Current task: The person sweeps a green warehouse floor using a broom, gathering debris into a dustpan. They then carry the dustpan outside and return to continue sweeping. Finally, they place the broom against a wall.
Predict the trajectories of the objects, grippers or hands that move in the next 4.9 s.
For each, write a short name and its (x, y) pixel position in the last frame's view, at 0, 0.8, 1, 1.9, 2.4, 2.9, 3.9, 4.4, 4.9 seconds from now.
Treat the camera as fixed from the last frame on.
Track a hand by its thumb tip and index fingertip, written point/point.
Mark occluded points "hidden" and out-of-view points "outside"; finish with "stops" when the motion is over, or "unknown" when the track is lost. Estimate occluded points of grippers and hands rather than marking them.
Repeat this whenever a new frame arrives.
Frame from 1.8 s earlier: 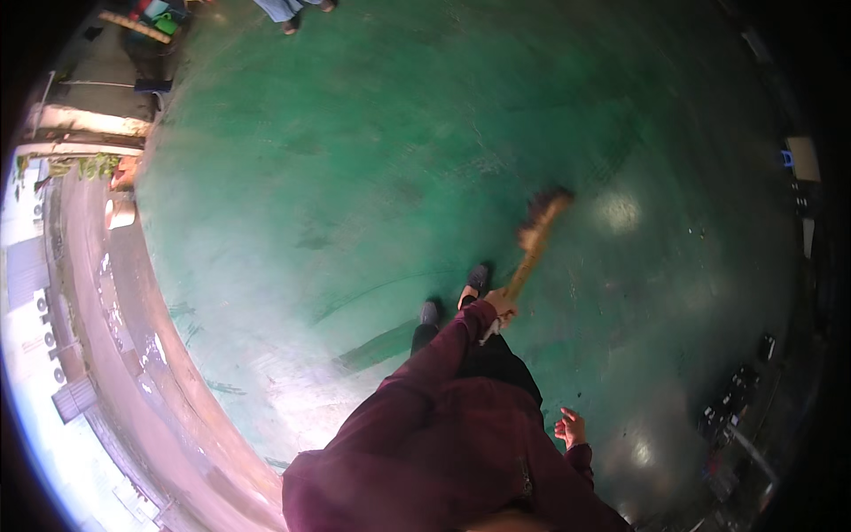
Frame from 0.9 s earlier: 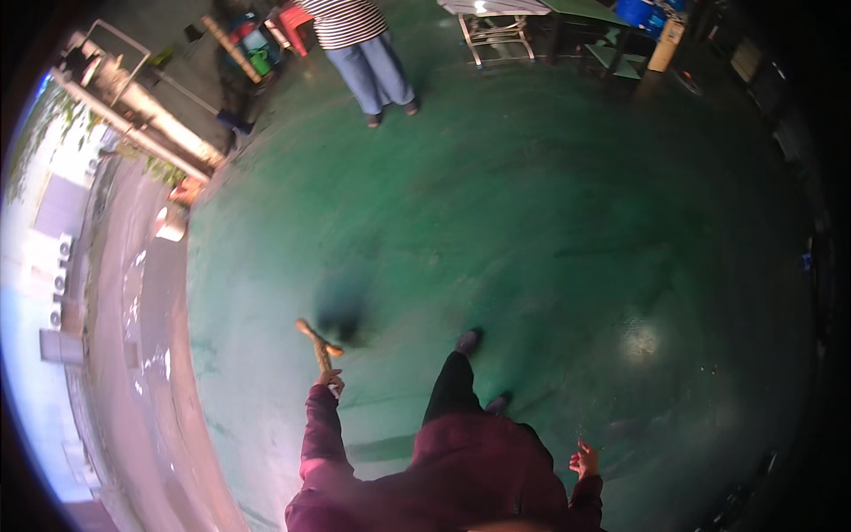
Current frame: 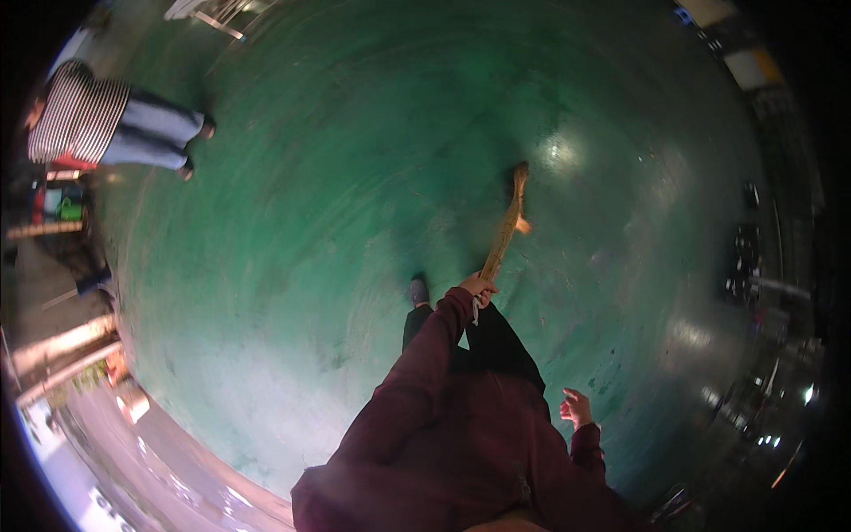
straw broom with yellow handle: (507, 231) (401, 168) (498, 203) (512, 180) (357, 133) (544, 117) (328, 84) (496, 75) (622, 130)
left hand: (494, 282)/(492, 281) (408, 233)/(398, 241) (481, 293)/(476, 294) (497, 274)/(483, 256) (388, 164)/(386, 168) (555, 175)/(549, 177) (356, 111)/(357, 115) (495, 134)/(482, 113) (601, 155)/(594, 151)
right hand: (567, 399)/(564, 390) (584, 387)/(580, 379) (580, 389)/(577, 381) (594, 356)/(591, 347) (608, 337)/(603, 327) (620, 315)/(614, 308) (636, 265)/(629, 259) (629, 277)/(623, 273) (585, 346)/(582, 338)

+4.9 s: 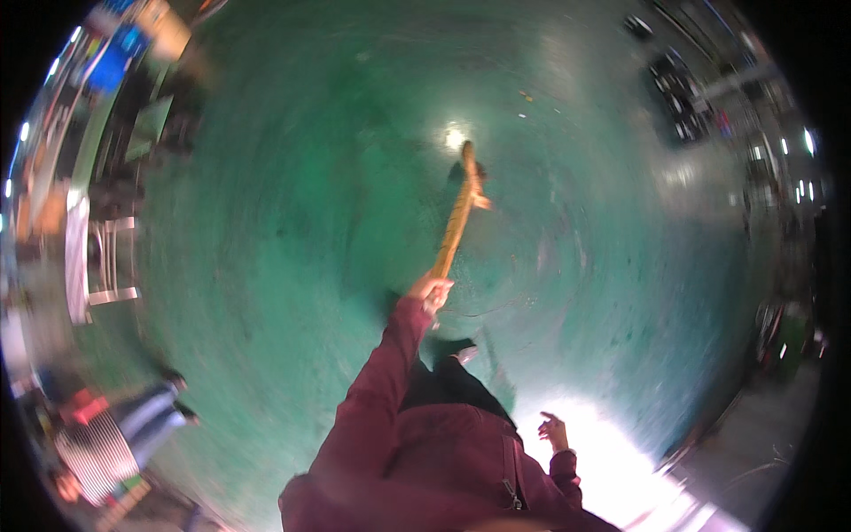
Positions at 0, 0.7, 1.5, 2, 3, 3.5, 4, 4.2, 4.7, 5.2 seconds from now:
straw broom with yellow handle: (457, 219) (540, 323) (565, 427) (565, 372) (533, 489) (578, 404) (631, 356) (623, 410) (594, 457) (650, 322)
left hand: (449, 285)/(443, 279) (515, 364)/(507, 365) (539, 414)/(539, 407) (543, 342)/(543, 336) (524, 468)/(525, 462) (568, 376)/(566, 374) (608, 352)/(610, 347) (602, 395)/(601, 390) (587, 448)/(581, 453) (631, 319)/(628, 316)
right hand: (545, 422)/(542, 413) (524, 465)/(521, 457) (485, 474)/(488, 465) (423, 456)/(425, 449) (426, 461)/(430, 456) (413, 465)/(416, 460) (436, 468)/(440, 464) (430, 450)/(432, 446) (524, 454)/(524, 449) (532, 461)/(532, 454)

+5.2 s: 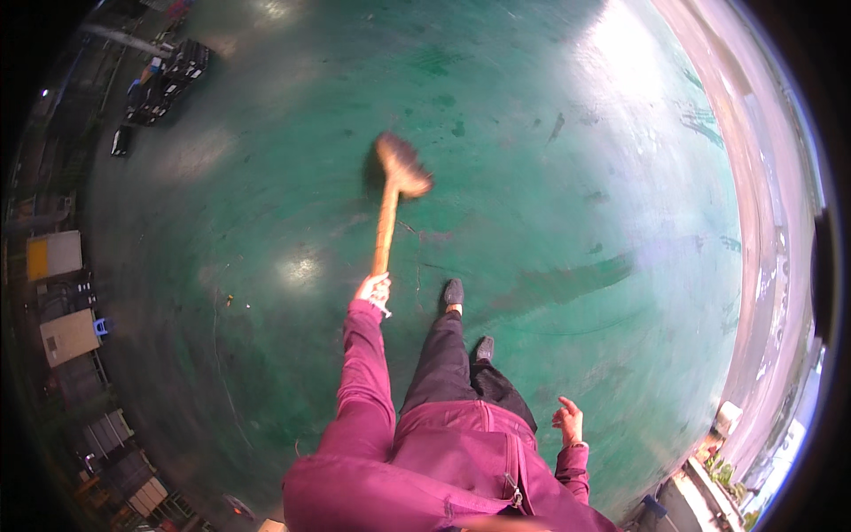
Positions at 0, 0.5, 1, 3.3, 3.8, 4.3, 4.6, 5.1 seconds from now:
straw broom with yellow handle: (388, 207) (347, 244) (630, 138) (389, 94) outside outside (452, 2) outside
left hand: (385, 274)/(383, 277) (372, 328)/(361, 322) (519, 214)/(519, 198) (393, 276)/(391, 269) (350, 195)/(351, 197) (361, 96)/(362, 100) (367, 69)/(366, 77) (368, 69)/(366, 74)
right hand: (562, 410)/(560, 399) (511, 311)/(499, 305) (611, 177)/(614, 184) (436, 128)/(439, 129) (524, 50)/(526, 50) outside (467, 37)/(476, 26) outside

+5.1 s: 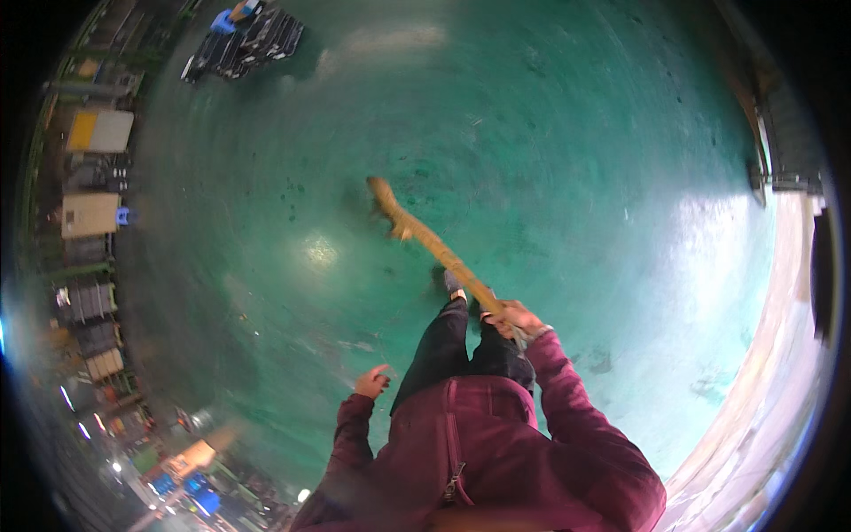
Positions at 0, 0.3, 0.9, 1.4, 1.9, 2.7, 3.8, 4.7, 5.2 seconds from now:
straw broom with yellow handle: (437, 249) (546, 137) (465, 148) (372, 182) (472, 46) (272, 201) hidden (235, 102) outside
left hand: (384, 378)/(386, 366) (393, 357)/(395, 346) (425, 376)/(425, 368) (433, 348)/(429, 338) (406, 342)/(406, 334) (337, 322)/(337, 315) (349, 215)/(350, 213) (263, 249)/(265, 249) (270, 188)/(275, 189)
right hand: (491, 322)/(488, 309) (583, 220)/(586, 204) (497, 212)/(498, 210) (444, 196)/(432, 187) (495, 61)/(496, 64) (305, 220)/(309, 214) (352, 73)/(355, 77) (263, 81)/(266, 81) outside

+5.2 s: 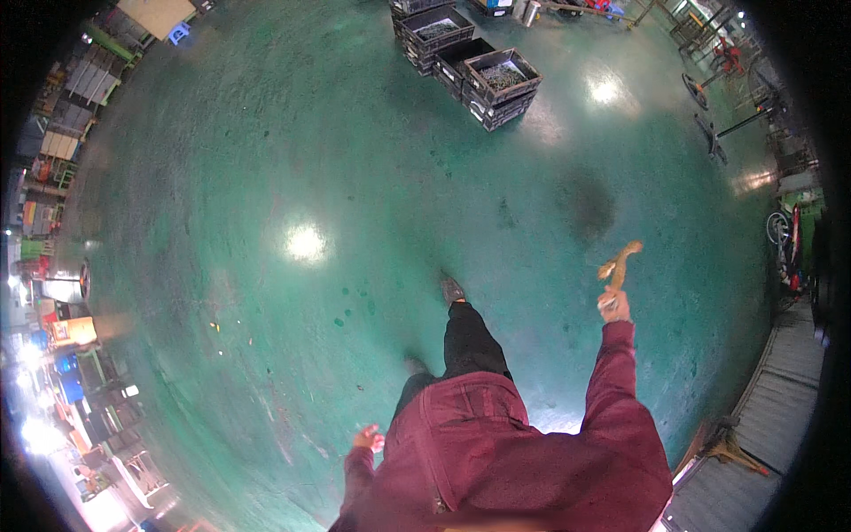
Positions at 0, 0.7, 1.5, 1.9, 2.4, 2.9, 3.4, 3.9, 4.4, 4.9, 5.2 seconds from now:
straw broom with yellow handle: (618, 271) (371, 204) (415, 56) (314, 78) (332, 27) (278, 88) (232, 49) (250, 28) (185, 120) (194, 74) (212, 69)
left hand: (374, 424)/(373, 416) (376, 394)/(374, 384) (327, 276)/(326, 271) (318, 207)/(319, 203) (250, 223)/(250, 221) (268, 237)/(270, 238) (222, 176)/(222, 176) (248, 182)/(253, 187) (210, 147)/(212, 148) (268, 185)/(271, 187) (225, 208)/(226, 211)
right hand: (614, 288)/(611, 291) (416, 245)/(414, 240) (432, 79)/(437, 76) (348, 78)/(351, 81) (352, 40)/(355, 37) (299, 104)/(305, 96) (259, 35)/(260, 39) (255, 37)/(258, 36) (207, 104)/(210, 102) (219, 56)/(221, 58) (215, 66)/(218, 61)

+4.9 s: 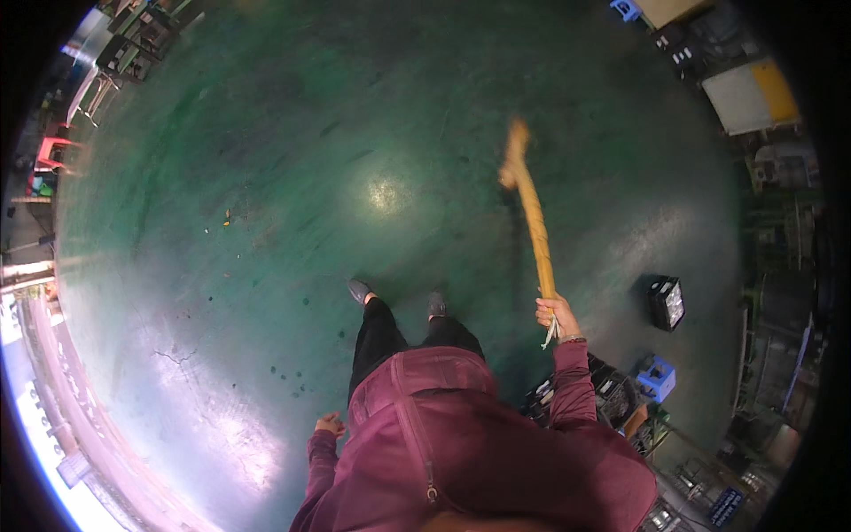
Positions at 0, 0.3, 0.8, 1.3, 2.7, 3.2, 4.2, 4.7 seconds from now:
straw broom with yellow handle: (532, 215) (540, 231) (276, 247) (242, 226) (288, 311) (210, 297) (271, 365) (212, 366)
left hand: (337, 418)/(339, 411) (300, 382)/(300, 372) (315, 407)/(313, 398) (347, 414)/(342, 408) (422, 322)/(414, 325) (373, 327)/(369, 327) (282, 321)/(285, 325) (231, 346)/(234, 346)
right hand: (542, 302)/(542, 293) (543, 242)/(553, 247) (295, 300)/(302, 294) (293, 250)/(295, 249) (278, 253)/(274, 248) (226, 242)/(219, 251) (245, 200)/(249, 198) (227, 263)/(231, 263)

